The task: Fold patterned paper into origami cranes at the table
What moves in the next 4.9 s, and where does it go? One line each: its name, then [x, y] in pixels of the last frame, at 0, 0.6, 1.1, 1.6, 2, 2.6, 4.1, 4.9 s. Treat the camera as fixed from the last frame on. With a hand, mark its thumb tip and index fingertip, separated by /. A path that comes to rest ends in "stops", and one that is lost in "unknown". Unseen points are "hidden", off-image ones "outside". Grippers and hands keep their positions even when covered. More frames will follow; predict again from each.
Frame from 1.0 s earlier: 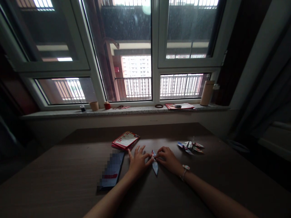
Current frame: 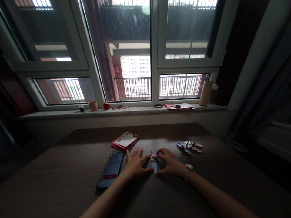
left hand: [153, 170]/[151, 156] [152, 168]/[152, 160] [151, 166]/[152, 160] [151, 164]/[153, 161] [151, 162]/[152, 162] [151, 160]/[151, 161] [151, 159]/[151, 160] [151, 159]/[151, 156]
right hand: [157, 177]/[154, 159] [157, 164]/[155, 161] [157, 162]/[155, 163] [158, 160]/[156, 161] [157, 160]/[155, 160] stops

